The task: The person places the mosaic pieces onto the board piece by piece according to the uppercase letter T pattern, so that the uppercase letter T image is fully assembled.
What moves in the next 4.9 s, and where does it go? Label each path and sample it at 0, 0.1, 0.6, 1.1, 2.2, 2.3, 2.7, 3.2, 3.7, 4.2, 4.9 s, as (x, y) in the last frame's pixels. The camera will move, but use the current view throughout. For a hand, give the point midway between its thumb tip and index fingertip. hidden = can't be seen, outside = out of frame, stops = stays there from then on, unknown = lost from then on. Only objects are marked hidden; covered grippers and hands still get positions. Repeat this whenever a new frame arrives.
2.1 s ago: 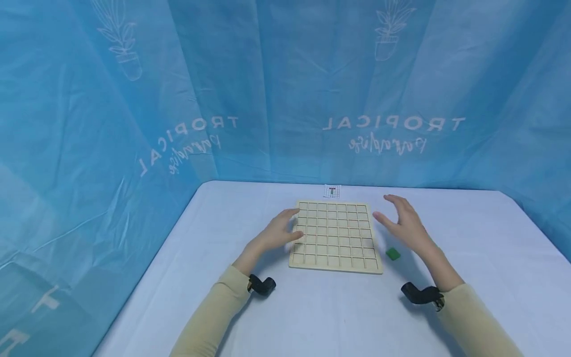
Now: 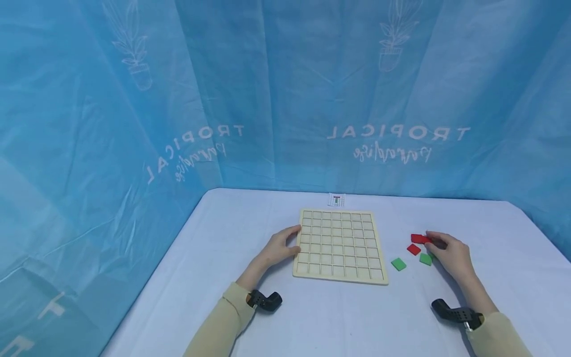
red square mosaic tile: (425, 239) (423, 240) (422, 221) (387, 208) (328, 210) (327, 213) (325, 220) stops
right hand: (420, 237) (419, 236) (416, 219) (381, 206) (322, 208) (321, 211) (319, 218) (318, 220) (344, 199) (408, 217) (409, 237)

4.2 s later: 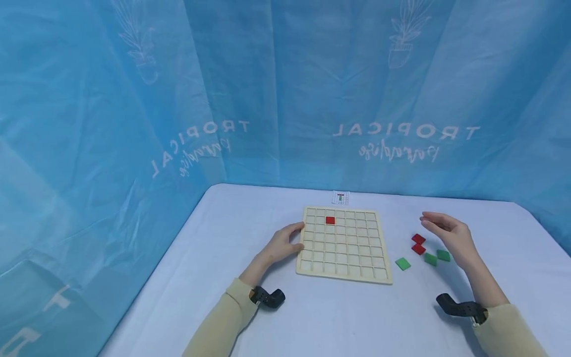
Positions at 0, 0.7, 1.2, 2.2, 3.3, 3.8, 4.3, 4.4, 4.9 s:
red square mosaic tile: (418, 239) (416, 239) (417, 239) (418, 237) (378, 205) (347, 201) (341, 214) (341, 215) (341, 221)
right hand: (414, 217) (414, 237) (414, 236) (415, 235) (375, 202) (344, 199) (338, 212) (337, 214) (336, 218)

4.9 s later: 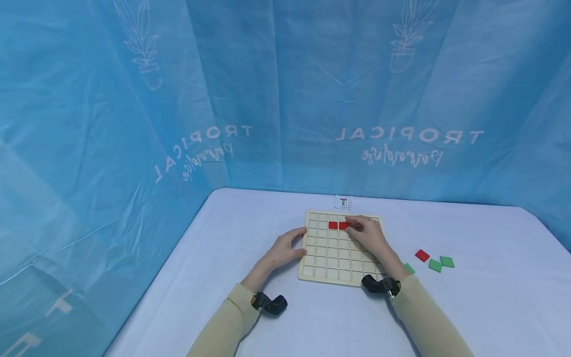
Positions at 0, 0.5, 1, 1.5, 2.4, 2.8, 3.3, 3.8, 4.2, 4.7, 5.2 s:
red square mosaic tile: (422, 255) (422, 255) (422, 255) (422, 255) (421, 255) (423, 254) (421, 225) (367, 214) (357, 216) (354, 225) (353, 227)
right hand: (339, 223) (342, 209) (408, 209) (432, 242) (416, 253) (418, 252) (414, 223) (363, 210) (351, 213) (348, 222) (347, 224)

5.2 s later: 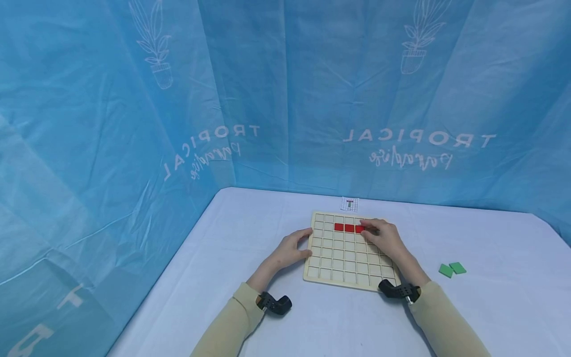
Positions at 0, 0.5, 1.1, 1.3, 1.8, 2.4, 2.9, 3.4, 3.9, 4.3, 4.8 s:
green square mosaic tile: (457, 268) (457, 268) (457, 268) (457, 268) (457, 268) (458, 270) (460, 265) (442, 225) (384, 209) (360, 213) (353, 223)
right hand: (354, 226) (355, 225) (399, 215) (430, 230) (453, 260) (449, 264) (455, 260) (439, 223) (382, 206) (357, 210) (349, 221)

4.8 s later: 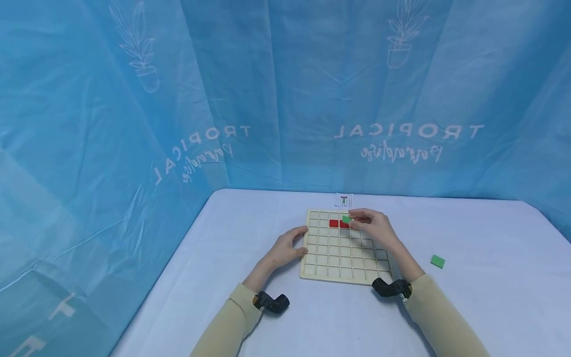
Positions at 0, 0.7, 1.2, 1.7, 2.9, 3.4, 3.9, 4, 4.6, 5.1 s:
green square mosaic tile: (347, 219) (345, 230) stops
green square mosaic tile: (437, 262) (437, 262) (437, 262) (437, 262) (437, 262) (438, 261) (434, 238) (430, 229) (367, 213) (349, 218)
right hand: (343, 217) (339, 228) (339, 227) (376, 197) (435, 253) (429, 257) (429, 235) (424, 227) (362, 210) (344, 216)

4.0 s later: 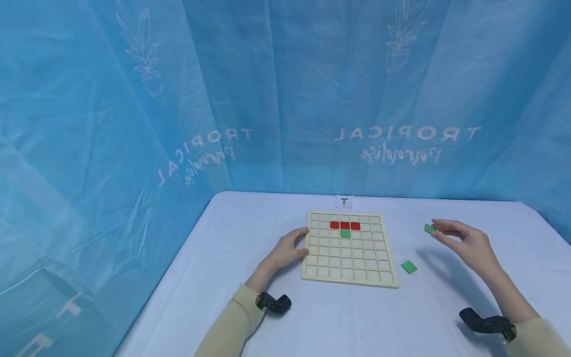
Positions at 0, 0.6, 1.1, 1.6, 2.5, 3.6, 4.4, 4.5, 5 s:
green square mosaic tile: (429, 229) (368, 213) (350, 219) (345, 231) (344, 241) stops
right hand: (424, 227) (362, 211) (345, 217) (338, 228) (338, 239) (410, 237) (403, 267) (401, 267) (397, 267)

